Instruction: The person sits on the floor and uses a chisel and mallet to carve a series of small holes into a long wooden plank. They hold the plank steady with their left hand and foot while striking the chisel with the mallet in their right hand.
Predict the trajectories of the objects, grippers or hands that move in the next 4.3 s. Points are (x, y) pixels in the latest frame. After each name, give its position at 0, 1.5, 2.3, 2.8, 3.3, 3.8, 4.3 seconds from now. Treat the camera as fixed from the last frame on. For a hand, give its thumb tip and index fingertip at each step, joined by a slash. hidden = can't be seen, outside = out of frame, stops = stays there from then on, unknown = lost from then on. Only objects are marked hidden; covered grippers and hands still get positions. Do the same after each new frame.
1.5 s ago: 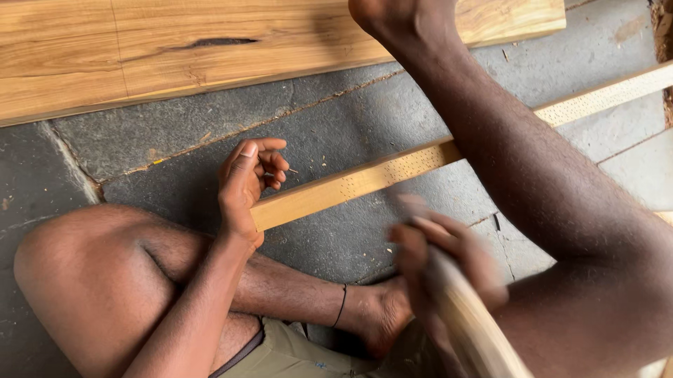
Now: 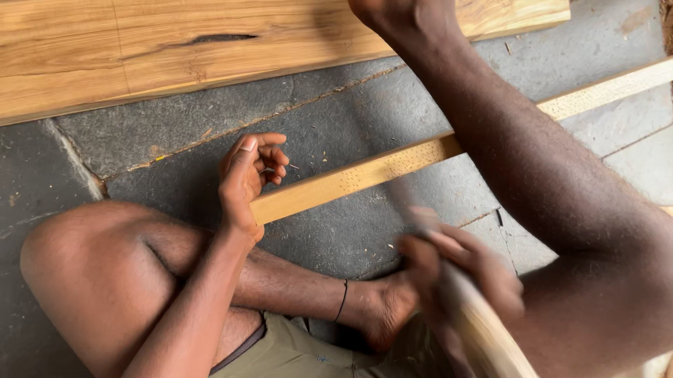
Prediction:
wooden-handled chisel: (450, 278) (441, 267) (427, 263) (454, 273) (478, 309) (434, 267) (467, 273)
right hand: (412, 245)/(431, 243) (405, 231)/(423, 223) (409, 225)/(426, 221) (424, 235)/(443, 228) (427, 247)/(444, 249) (405, 226)/(423, 228) (440, 242)/(459, 242)

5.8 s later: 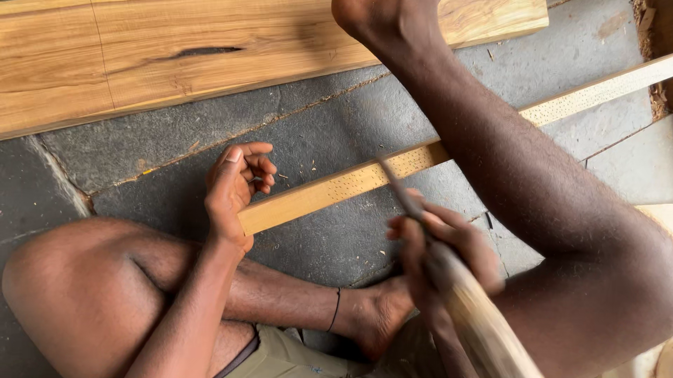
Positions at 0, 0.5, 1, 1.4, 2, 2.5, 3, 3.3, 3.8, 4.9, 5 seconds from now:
wooden-handled chisel: (444, 267) (474, 300) (428, 275) (433, 277) (438, 279) (438, 272) (467, 293) (446, 267) (475, 300) (518, 281) (522, 279)
long narrow wooden strip with small holes: (421, 158) (412, 163) (418, 165) (416, 163) (422, 161) (421, 165) (422, 162) (422, 161) (410, 172) (407, 174) (416, 170)
right hand: (414, 229)/(430, 233) (427, 239)/(440, 241) (393, 232)/(408, 233) (400, 233)/(414, 231) (413, 246)/(431, 243) (404, 231)/(422, 230) (432, 241)/(453, 239) (415, 231)/(431, 227) (415, 231)/(434, 232) (458, 234)/(486, 217) (459, 250)/(495, 220)

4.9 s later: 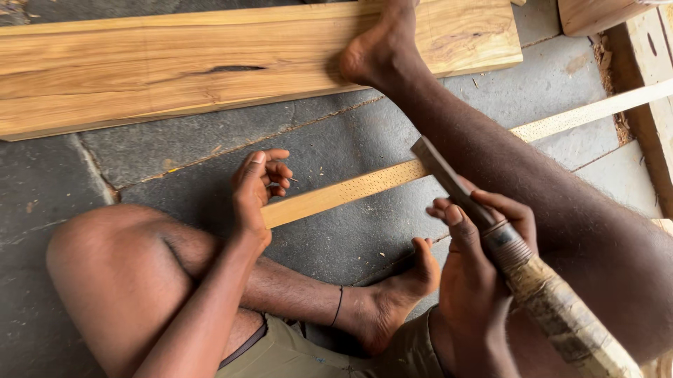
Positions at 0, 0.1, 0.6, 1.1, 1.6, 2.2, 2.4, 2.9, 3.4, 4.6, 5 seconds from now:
wooden-handled chisel: (506, 246) (509, 241) (484, 289) (481, 265) (452, 252) (485, 271) (443, 252) (467, 252) (482, 313) (410, 297) (421, 309)
long narrow wooden strip with small holes: (409, 171) (417, 166) (414, 170) (423, 163) (423, 164) (421, 165) (424, 165) (426, 158) (424, 176) (406, 179) (413, 174)
left hand: (258, 155)/(285, 155) (260, 155)/(286, 155) (261, 162)/(293, 168) (260, 162)/(293, 165) (260, 164)/(293, 165) (262, 163)/(294, 165) (261, 163)/(293, 164) (259, 159)/(291, 161) (270, 169)/(295, 173) (278, 186)/(307, 188) (270, 169)/(296, 184)
right hand: (455, 209)/(478, 194) (456, 220)/(486, 195) (449, 241)/(463, 235) (441, 227)/(449, 219) (422, 225)/(433, 217) (457, 229)/(467, 228) (411, 222)/(423, 215) (432, 221)/(449, 220) (425, 276)/(454, 256) (377, 266)/(390, 264) (385, 269)/(402, 269)

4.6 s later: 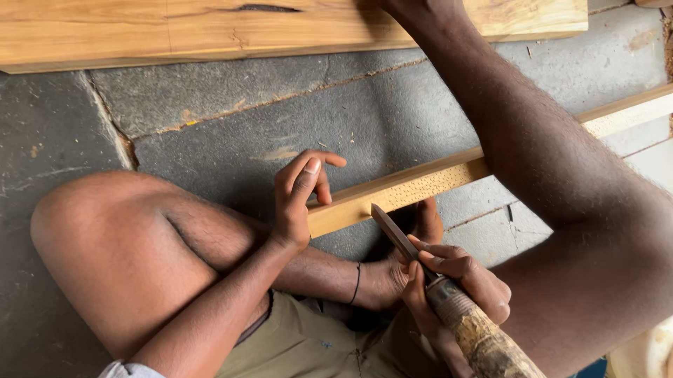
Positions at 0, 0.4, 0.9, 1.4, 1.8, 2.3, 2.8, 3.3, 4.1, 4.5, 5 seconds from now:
wooden-handled chisel: (448, 299) (458, 313) (471, 333) (427, 292) (432, 294) (425, 286) (443, 293) (457, 296) (429, 276) (429, 283) (433, 290)
left hand: (313, 161)/(341, 166) (306, 141)/(329, 161) (304, 136)/(331, 158) (304, 138)/(329, 158) (302, 139)/(328, 161) (297, 140)/(326, 161) (297, 140)/(323, 164) stops
right hand: (413, 261)/(430, 262) (422, 266)/(442, 268) (436, 274)/(458, 277) (433, 234)/(444, 235) (475, 232)/(459, 241) (450, 224)/(437, 225) (441, 236)/(433, 227) (422, 233)/(437, 236) (408, 234)/(428, 233) (430, 225)/(438, 226) (415, 245)/(428, 232)

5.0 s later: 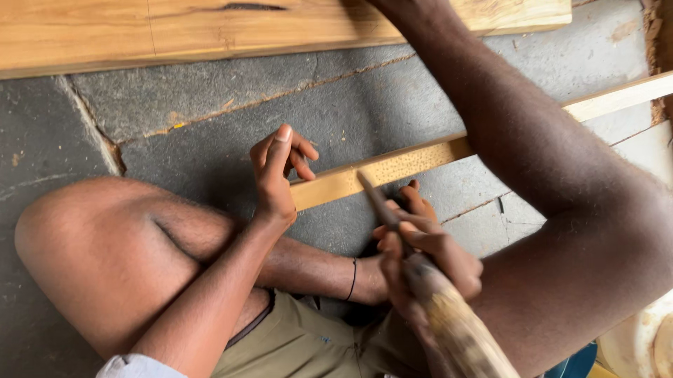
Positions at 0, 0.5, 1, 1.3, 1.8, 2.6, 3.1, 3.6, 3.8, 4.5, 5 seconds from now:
wooden-handled chisel: (425, 277) (473, 317) (427, 275) (480, 314) (427, 279) (423, 269) (468, 292) (467, 295) (447, 280) (438, 280) (489, 319)
right hand: (405, 233)/(417, 221) (443, 229)/(438, 226) (451, 236)/(450, 233) (464, 244)/(465, 247) (447, 219)/(434, 223) (412, 226)/(418, 216) (443, 227)/(442, 225) (438, 220)/(440, 219) (433, 234)/(441, 225) (436, 221)/(438, 225) (470, 250)/(470, 249)

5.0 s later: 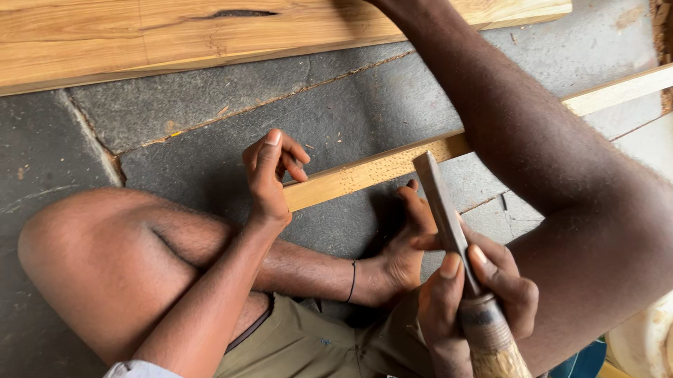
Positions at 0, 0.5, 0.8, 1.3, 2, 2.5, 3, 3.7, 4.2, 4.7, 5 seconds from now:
wooden-handled chisel: (480, 313) (426, 272) (467, 303) (420, 265) (425, 257) (438, 264) (477, 307) (478, 306) (437, 269) (449, 265) (433, 259)
right hand: (459, 244)/(460, 242) (418, 221)/(430, 217) (450, 225)/(450, 225) (421, 218)/(426, 219) (437, 195)/(428, 205) (432, 217)/(425, 218) (436, 219)/(431, 223) (431, 246)/(445, 231) (418, 226)/(433, 221) (428, 212)/(431, 216) (435, 198)/(428, 206)

